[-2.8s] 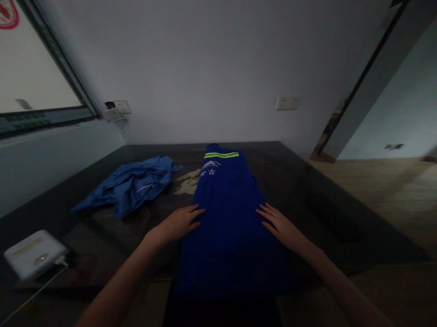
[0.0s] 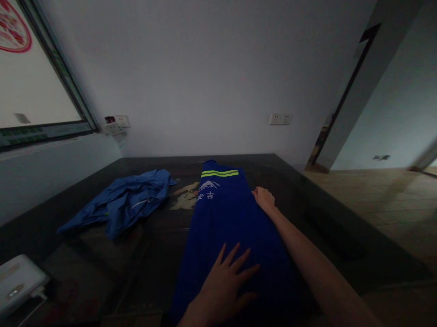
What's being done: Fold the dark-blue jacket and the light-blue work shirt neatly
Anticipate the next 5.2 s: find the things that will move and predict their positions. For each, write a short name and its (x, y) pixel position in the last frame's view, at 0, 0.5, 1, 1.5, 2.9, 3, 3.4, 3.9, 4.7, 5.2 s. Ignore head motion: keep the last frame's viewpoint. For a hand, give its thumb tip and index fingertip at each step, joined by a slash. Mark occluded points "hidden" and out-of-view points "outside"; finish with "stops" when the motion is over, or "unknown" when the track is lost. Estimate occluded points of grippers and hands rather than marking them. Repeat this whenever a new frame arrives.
dark-blue jacket with reflective stripe: (229, 227) (229, 233) (229, 233) (229, 233) (229, 233) (229, 233) (222, 226) (222, 219) (222, 224) (222, 224)
left hand: (253, 302)/(262, 267) (241, 292)/(253, 266) (222, 235)/(226, 220) (222, 265)/(226, 239) (221, 202)/(221, 195) (220, 196)/(220, 192) (215, 190)/(215, 185) stops
right hand: (253, 192)/(255, 195) (260, 194)/(260, 187) (238, 220)/(235, 208) (240, 242)/(236, 222) (232, 189)/(233, 185) (229, 186)/(229, 181) (217, 179)/(214, 180) (206, 170)/(206, 172) (210, 176)/(211, 179) (208, 177)/(209, 175)

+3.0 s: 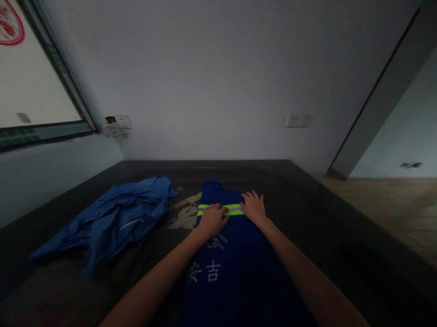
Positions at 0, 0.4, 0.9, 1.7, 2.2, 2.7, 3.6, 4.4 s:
dark-blue jacket with reflective stripe: (238, 265) (230, 254) (230, 243) (230, 250) (230, 251) (226, 245) stops
left hand: (229, 215)/(229, 210) (223, 205)/(223, 199) (223, 206)/(224, 200) (223, 206)/(224, 199) (223, 206)/(225, 199) (212, 188)/(215, 185) (209, 183)/(205, 183) (208, 181)/(207, 184)
right hand: (240, 201)/(240, 194) (225, 191)/(221, 192) (213, 180)/(212, 182) (216, 186)/(218, 190) (214, 188)/(216, 186) (216, 178)/(217, 186) (217, 179)/(217, 182) (215, 184)/(215, 180)

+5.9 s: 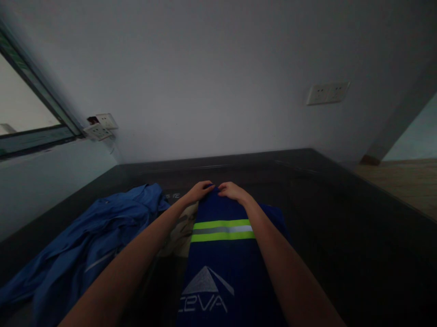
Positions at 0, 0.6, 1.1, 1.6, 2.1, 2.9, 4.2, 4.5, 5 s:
left hand: (215, 187)/(213, 191) (210, 185)/(211, 190) (206, 189)/(212, 191) (208, 192)/(211, 194) (210, 190)/(214, 191) (215, 188)/(207, 192) (208, 191)/(204, 188) (206, 192)/(210, 185) (226, 209)/(225, 195)
right hand: (218, 196)/(215, 193) (218, 198)/(215, 194) (214, 191)/(216, 193) (213, 190)/(215, 193) (215, 192)/(215, 194) (216, 190)/(213, 185) (216, 192)/(213, 189) (216, 190)/(214, 186) (227, 185)/(222, 185)

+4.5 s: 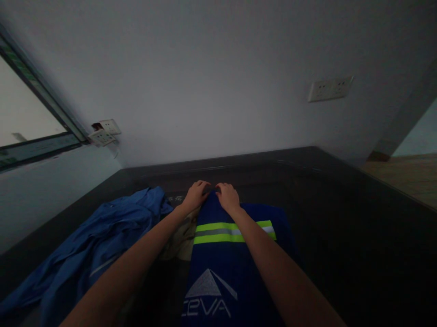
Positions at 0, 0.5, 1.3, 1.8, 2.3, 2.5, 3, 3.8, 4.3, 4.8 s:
dark-blue jacket with reflective stripe: (234, 272) (234, 271) (250, 296) (255, 304) (250, 281) (245, 264) (242, 250) (251, 288) stops
left hand: (208, 194)/(211, 187) (228, 210)/(227, 197) (213, 203)/(217, 190) (198, 238)/(197, 245) (204, 220)/(200, 220) (206, 210)/(202, 207) (203, 198)/(201, 191) (237, 247)/(239, 226) outside outside
right hand: (218, 192)/(215, 188) (229, 186)/(224, 186) (282, 231)/(277, 222) (285, 248)/(300, 259) (284, 230)/(285, 226) (277, 216)/(278, 213) (278, 194)/(279, 189) (260, 253)/(256, 228) outside/(258, 314) outside

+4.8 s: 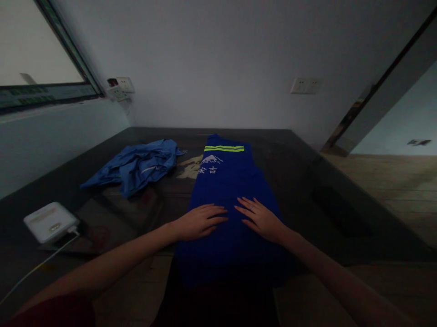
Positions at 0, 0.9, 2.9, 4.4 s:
dark-blue jacket with reflective stripe: (231, 204) (231, 204) (240, 223) (235, 221)
left hand: (215, 228)/(229, 221) (193, 273)/(211, 287) (190, 198)/(195, 203) (208, 191)/(210, 187)
right hand: (244, 221)/(234, 208) (274, 268)/(255, 276) (298, 217)/(289, 215) (276, 194)/(285, 194)

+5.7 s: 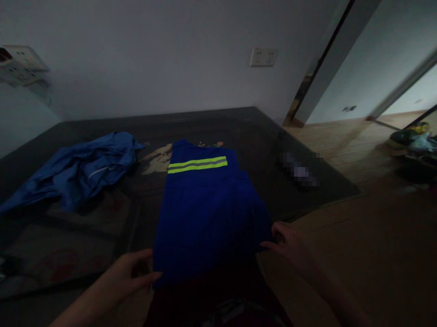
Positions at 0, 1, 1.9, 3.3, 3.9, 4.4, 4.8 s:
left hand: (165, 271)/(161, 270) (167, 263)/(168, 261) (168, 264)/(170, 259) (178, 200)/(176, 195) (181, 184)/(178, 175) (176, 218)/(186, 213) (176, 222)/(183, 217)
right hand: (260, 238)/(275, 242) (274, 251)/(281, 246) (289, 241)/(287, 245) (272, 196)/(269, 200) (241, 181)/(245, 176) stops

